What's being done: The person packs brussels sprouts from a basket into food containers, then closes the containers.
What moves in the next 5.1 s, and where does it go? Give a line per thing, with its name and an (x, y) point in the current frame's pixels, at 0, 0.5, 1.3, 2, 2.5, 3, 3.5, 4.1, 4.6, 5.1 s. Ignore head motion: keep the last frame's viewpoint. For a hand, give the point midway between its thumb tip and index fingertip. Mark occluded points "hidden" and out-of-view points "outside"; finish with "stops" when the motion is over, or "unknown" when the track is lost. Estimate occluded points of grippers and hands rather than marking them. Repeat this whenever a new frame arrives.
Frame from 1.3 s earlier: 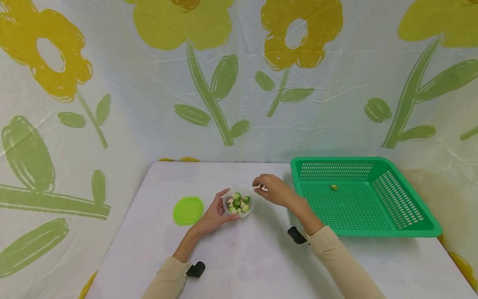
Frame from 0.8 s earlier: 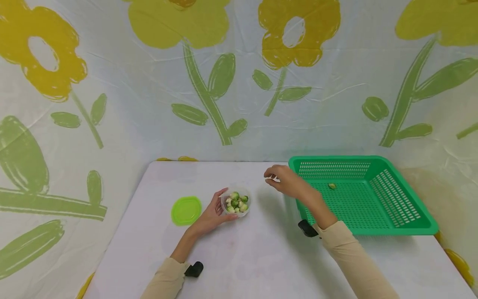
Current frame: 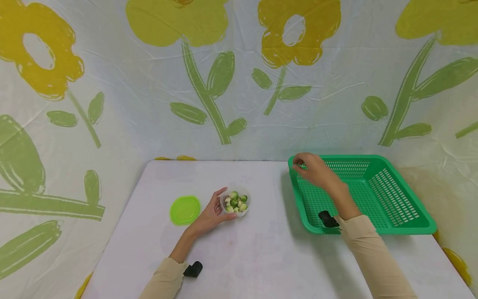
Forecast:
small green brussels sprout: (330, 185) (330, 185) (330, 185) (330, 185) (330, 185) (329, 185) (329, 184) (332, 177) (330, 172) (325, 171)
right hand: (295, 167) (310, 163) (324, 170) (327, 180) (328, 184) (331, 186) (329, 186) (328, 182) (323, 176) (318, 175)

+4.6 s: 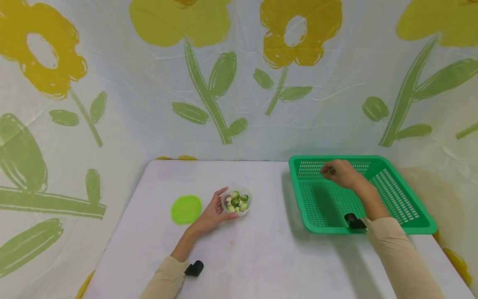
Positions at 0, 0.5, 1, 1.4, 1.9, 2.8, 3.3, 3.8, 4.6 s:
small green brussels sprout: (331, 172) (327, 171) (318, 174) (310, 176) (291, 181) (261, 189) (245, 198) (239, 201) (238, 203)
right hand: (324, 176) (319, 175) (310, 177) (302, 180) (286, 184) (257, 192) (245, 200) (238, 203) (236, 208)

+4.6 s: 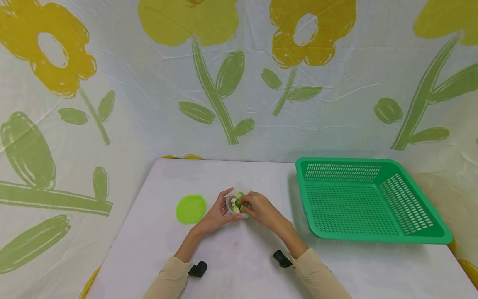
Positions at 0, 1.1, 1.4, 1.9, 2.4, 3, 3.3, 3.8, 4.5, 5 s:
left hand: (237, 203) (237, 203) (237, 202) (237, 202) (234, 202) (228, 201) (217, 200) (196, 202) (177, 209) (177, 212)
right hand: (241, 209) (251, 200) (251, 201) stops

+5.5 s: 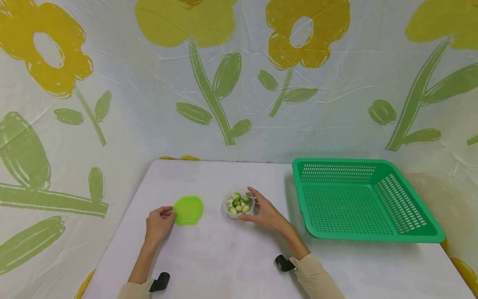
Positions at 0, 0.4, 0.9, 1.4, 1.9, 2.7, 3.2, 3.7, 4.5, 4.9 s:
lime green container lid: (188, 210) (187, 211) (189, 206) (194, 203) (203, 199) (226, 196) (235, 196) (237, 197) stops
left hand: (173, 213) (173, 214) (175, 209) (180, 205) (190, 201) (213, 197) (221, 197) (225, 198) (227, 200) (227, 201)
right hand: (245, 203) (245, 203) (245, 202) (246, 198) (248, 193) (244, 193) (248, 194) (251, 194) (252, 196) (250, 198)

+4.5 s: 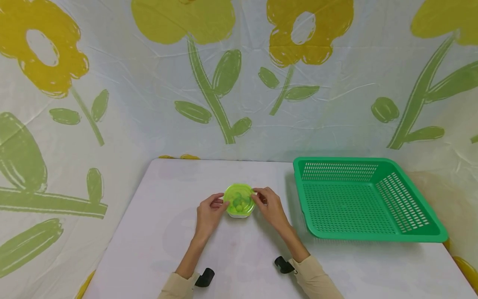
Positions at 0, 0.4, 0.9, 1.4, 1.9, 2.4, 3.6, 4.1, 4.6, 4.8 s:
left hand: (227, 199) (228, 201) (228, 201) (227, 201) (227, 201) (228, 198) (227, 195) (231, 190) stops

